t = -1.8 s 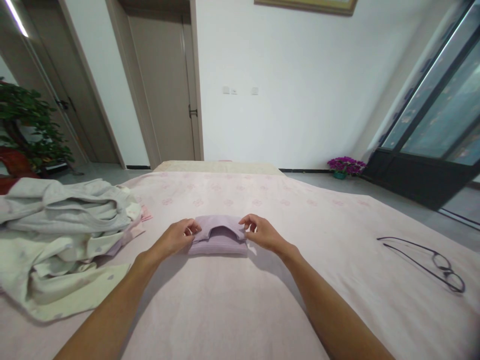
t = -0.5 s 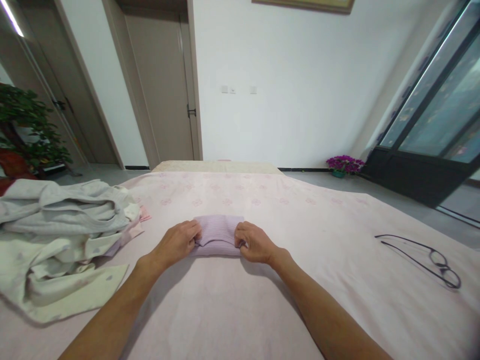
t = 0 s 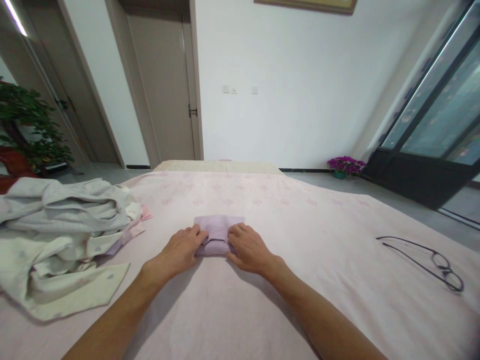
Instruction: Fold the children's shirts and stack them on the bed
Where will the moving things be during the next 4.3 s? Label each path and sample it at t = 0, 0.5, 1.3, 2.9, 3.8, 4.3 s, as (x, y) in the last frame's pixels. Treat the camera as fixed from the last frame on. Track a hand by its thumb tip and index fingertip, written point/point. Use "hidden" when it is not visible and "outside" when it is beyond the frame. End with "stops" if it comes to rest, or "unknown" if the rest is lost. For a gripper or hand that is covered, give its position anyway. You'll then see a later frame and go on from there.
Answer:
lilac child's shirt: (218, 234) (217, 229) (247, 218) (277, 187) stops
left hand: (191, 252)/(204, 241) (204, 232)/(212, 223) (192, 229)/(191, 218) (198, 230)/(203, 226) (196, 231)/(203, 228) (162, 221)/(166, 208)
right hand: (228, 256)/(230, 246) (225, 239)/(222, 229) (257, 213)/(254, 211) (288, 188)/(291, 182) (262, 206)/(268, 198) (261, 222)/(263, 212)

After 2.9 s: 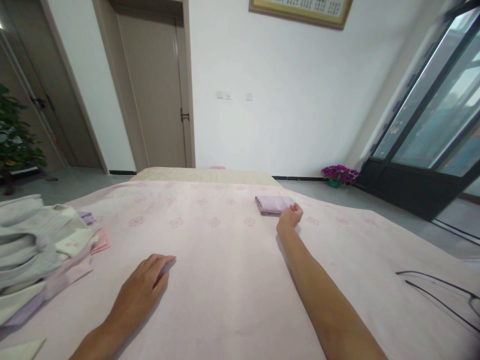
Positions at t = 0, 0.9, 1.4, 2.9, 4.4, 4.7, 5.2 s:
light grey ribbed long-sleeve shirt: (23, 240) (23, 240) (23, 240) (6, 239) (159, 277) (158, 279) (170, 283)
left hand: (166, 271)/(175, 261) (161, 273)/(174, 267) (105, 266)/(115, 244) (126, 258)/(131, 241) (121, 253)/(132, 254) (119, 251)/(128, 253) (92, 244)/(102, 247)
right hand: (286, 206)/(289, 198) (255, 227)/(263, 216) (253, 251)/(257, 237) (257, 251)/(257, 240) (217, 292)/(214, 279) (223, 274)/(218, 274) (243, 267)/(239, 260)

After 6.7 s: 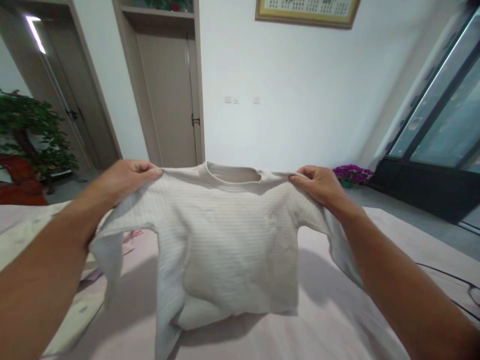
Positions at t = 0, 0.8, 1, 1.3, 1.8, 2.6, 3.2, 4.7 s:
light grey ribbed long-sleeve shirt: (229, 245) (227, 264) (223, 264) (223, 262) (224, 285) (224, 279) (227, 274) (227, 274)
right hand: (290, 178)/(294, 184) (274, 227)/(277, 235) (284, 275)/(291, 285) (282, 271)/(284, 273) (309, 246)/(308, 248) (321, 217)/(322, 217) (258, 233)/(255, 228) (251, 213)/(251, 216)

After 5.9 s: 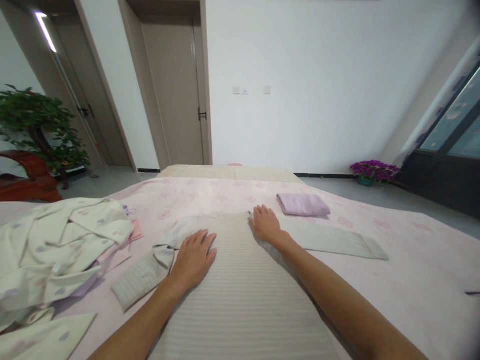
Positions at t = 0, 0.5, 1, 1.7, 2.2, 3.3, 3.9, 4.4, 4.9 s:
light grey ribbed long-sleeve shirt: (239, 283) (239, 283) (239, 283) (227, 299) (227, 303) (231, 295) stops
left hand: (214, 249)/(215, 236) (213, 249)/(215, 236) (207, 245)/(211, 238) (130, 267)/(124, 271) (99, 202)/(101, 193) (186, 232)/(182, 225) (214, 227)/(208, 218) (216, 254)/(212, 238) (210, 274)/(209, 251)
right hand: (250, 218)/(254, 212) (254, 221)/(260, 211) (253, 245)/(259, 230) (254, 245)/(258, 231) (254, 245)/(258, 231) (255, 245)/(259, 230) (255, 245)/(259, 231) (255, 244)/(259, 230) (252, 257)/(257, 239)

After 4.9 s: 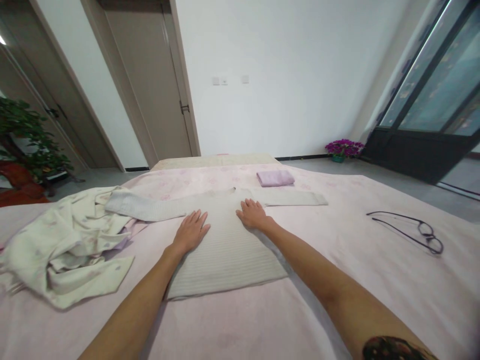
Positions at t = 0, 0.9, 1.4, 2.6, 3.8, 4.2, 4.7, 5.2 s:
left hand: (208, 226)/(206, 214) (197, 239)/(195, 225) (197, 240)/(202, 230) (210, 252)/(209, 235) stops
right hand: (237, 212)/(241, 203) (247, 228)/(250, 215) (248, 228)/(251, 216) (249, 230)/(253, 216) (252, 228)/(253, 216) (252, 228)/(253, 216) unknown

